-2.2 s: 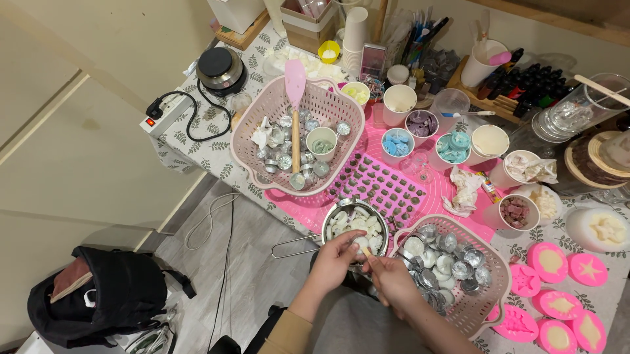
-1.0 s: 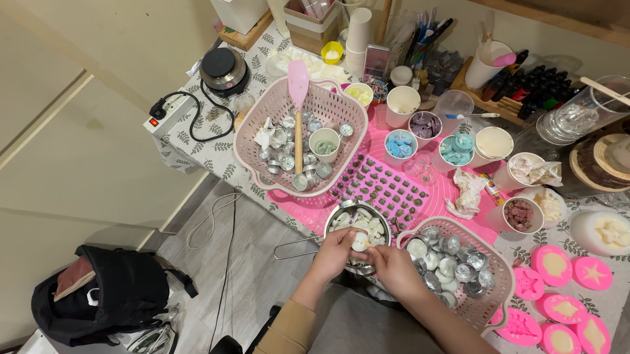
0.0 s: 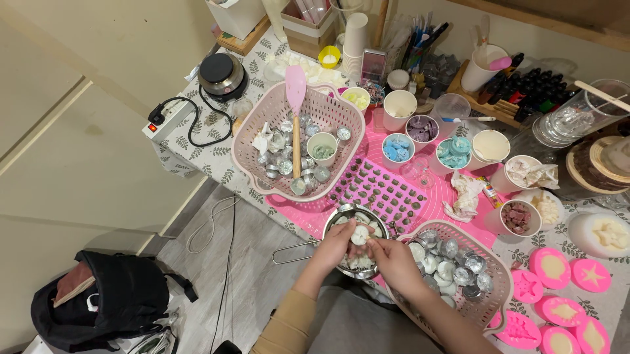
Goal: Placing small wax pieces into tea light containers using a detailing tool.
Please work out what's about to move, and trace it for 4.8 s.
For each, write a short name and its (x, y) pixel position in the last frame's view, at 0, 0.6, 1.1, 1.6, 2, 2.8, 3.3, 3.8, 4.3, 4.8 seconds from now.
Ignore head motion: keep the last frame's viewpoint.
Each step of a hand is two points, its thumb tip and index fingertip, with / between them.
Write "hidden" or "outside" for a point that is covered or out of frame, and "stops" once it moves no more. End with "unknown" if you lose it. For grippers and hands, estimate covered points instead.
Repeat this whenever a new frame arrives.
left hand: (354, 222)/(370, 234) (354, 219)/(360, 234) (354, 222)/(354, 234) (356, 229)/(353, 243) (352, 216)/(353, 224) (353, 223)/(361, 220) (354, 229)/(362, 229) (353, 231)/(364, 241) stops
right hand: (369, 243)/(370, 254) (367, 244)/(370, 256) (364, 246)/(370, 253) (365, 247)/(378, 248) (373, 240)/(381, 246) (376, 246)/(371, 257) (375, 246)/(371, 257) (371, 247)/(366, 261) (373, 240)/(373, 254) (374, 238)/(376, 251)

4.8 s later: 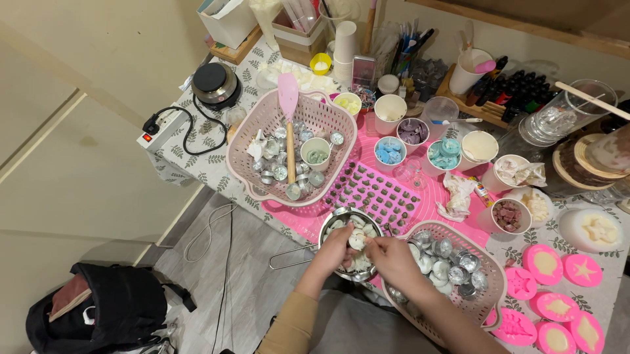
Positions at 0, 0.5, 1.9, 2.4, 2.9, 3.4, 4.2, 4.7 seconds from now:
wooden craft stick: (367, 239) (374, 237) (368, 238) (371, 240) (370, 240) (367, 245) (368, 245) (361, 252)
left hand: (349, 224)/(357, 241) (347, 229)/(354, 238) (347, 236)/(362, 232) (344, 228)/(352, 218) (345, 231)/(346, 227) (355, 244)/(353, 220) (351, 234)/(364, 226) (347, 230)/(359, 233)
right hand: (368, 241)/(371, 254) (376, 239)/(372, 238) (373, 243)/(379, 247) (376, 243)/(376, 245) (375, 244)/(376, 244) (374, 250)/(366, 260) (373, 254)/(365, 260) (366, 259)/(357, 269)

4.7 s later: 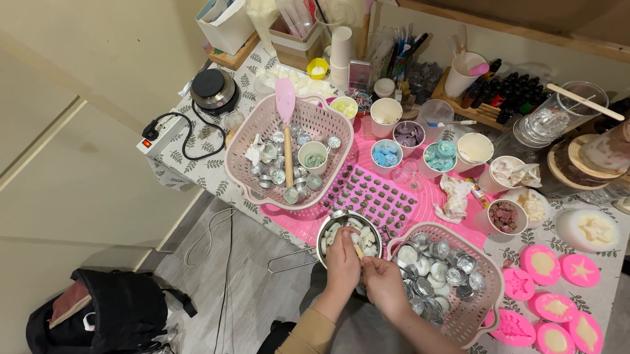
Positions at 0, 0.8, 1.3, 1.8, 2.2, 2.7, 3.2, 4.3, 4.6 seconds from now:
wooden craft stick: (359, 253) (362, 251) (367, 242) (367, 245) (368, 246) (373, 252) (367, 250) (363, 244) (364, 241)
left hand: (344, 230)/(356, 233) (351, 246)/(360, 236) (344, 237)/(352, 229) (361, 258)/(364, 233) (361, 256)/(361, 235) (360, 260)/(361, 237) (362, 256)/(360, 233) (350, 257)/(355, 233) (349, 254)/(354, 232)
right hand: (365, 260)/(356, 270) (368, 254)/(362, 261) (375, 249)/(373, 254) (373, 251)/(371, 252) (374, 250)/(373, 252) (378, 257)/(381, 260) (376, 251)/(370, 264) (371, 249)/(377, 249) (372, 246)/(377, 246)

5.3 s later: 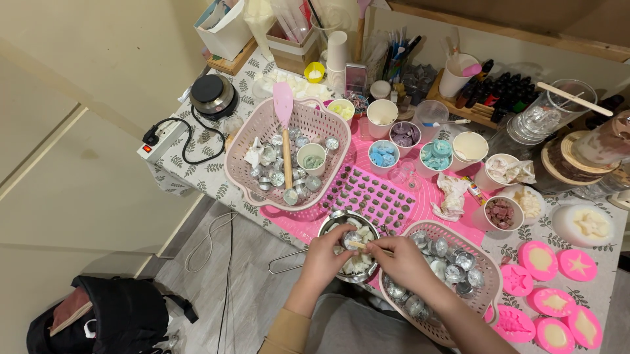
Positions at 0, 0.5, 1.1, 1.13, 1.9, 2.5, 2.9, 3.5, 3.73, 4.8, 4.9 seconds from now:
wooden craft stick: (362, 247) (361, 250) (359, 256) (359, 256) (364, 251) (367, 259) (435, 251) (471, 254) (471, 257) (396, 235) (381, 252)
aluminium tea light cup: (351, 240) (349, 239) (337, 235) (337, 235) (335, 239) (348, 233) (387, 246) hidden hidden hidden hidden
left hand: (356, 253)/(353, 227) (355, 252)/(350, 227) (344, 250)/(332, 226) (344, 250)/(332, 226) (344, 252)/(335, 226) (357, 244)/(346, 219) (389, 260)/(385, 233) (438, 280)/(429, 254) (437, 278)/(430, 256) (371, 266)/(366, 242) (366, 263)/(357, 240)
right hand: (371, 249)/(368, 249) (370, 251)/(368, 256) (374, 264)/(367, 252) (374, 266)/(367, 253) (376, 260)/(374, 251) (378, 270)/(384, 268) (448, 262)/(446, 275) (484, 265)/(468, 279) (485, 268)/(468, 282) (400, 256)/(399, 270) (392, 267)/(397, 283)

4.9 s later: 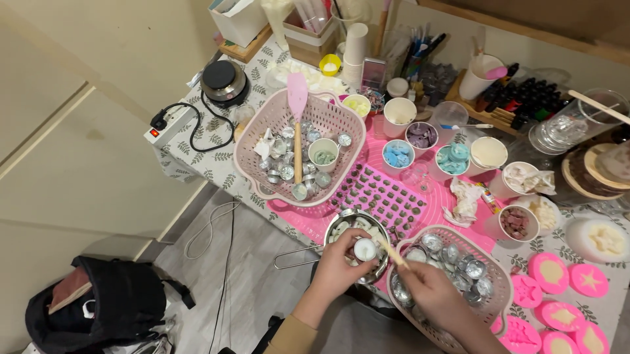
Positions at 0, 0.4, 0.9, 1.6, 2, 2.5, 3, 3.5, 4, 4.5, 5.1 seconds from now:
wooden craft stick: (392, 253) (375, 261) (373, 263) (371, 264) (376, 255) (368, 263) (368, 265) (369, 258) (369, 256) hidden hidden
left hand: (377, 263)/(369, 239) (366, 257)/(361, 236) (363, 261)/(364, 237) (363, 267)/(365, 245) (359, 253)/(362, 232) (353, 251)/(358, 241) (354, 254)/(360, 244) (355, 248)/(362, 242) (360, 257)/(365, 238) (363, 270)/(372, 251) (375, 261)/(372, 239)
right hand: (402, 269)/(405, 285) (386, 274)/(382, 290) (383, 271)/(380, 285) (380, 271)/(376, 286) (384, 261)/(380, 279) (376, 270)/(375, 285) (375, 270)/(373, 286) (374, 263)/(375, 284) (373, 254)/(379, 275) (376, 254)/(388, 274) (378, 248)/(386, 271)

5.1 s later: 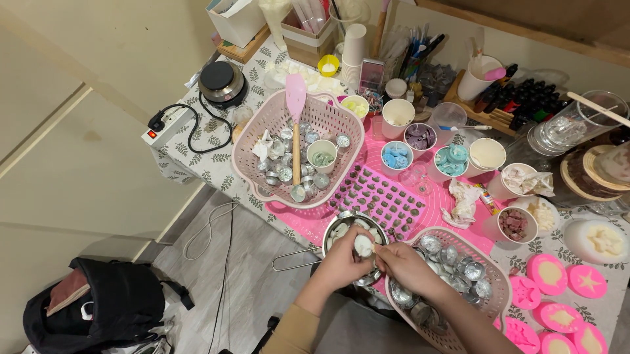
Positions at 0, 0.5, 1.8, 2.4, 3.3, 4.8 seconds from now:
wooden craft stick: hidden hidden (385, 244) (374, 247) (489, 268) (481, 262)
aluminium tea light cup: (363, 246) (362, 253) hidden (348, 237) hidden hidden
left hand: (372, 261)/(370, 239) (364, 272)/(368, 258) (344, 237)/(348, 235) (359, 252)/(352, 229) (447, 290)/(444, 262) (437, 271)/(435, 269)
right hand: (376, 248)/(384, 271) (378, 249)/(391, 272) (393, 250)/(394, 251) (387, 257)/(384, 250) (487, 281)/(477, 298) (481, 277)/(471, 294)

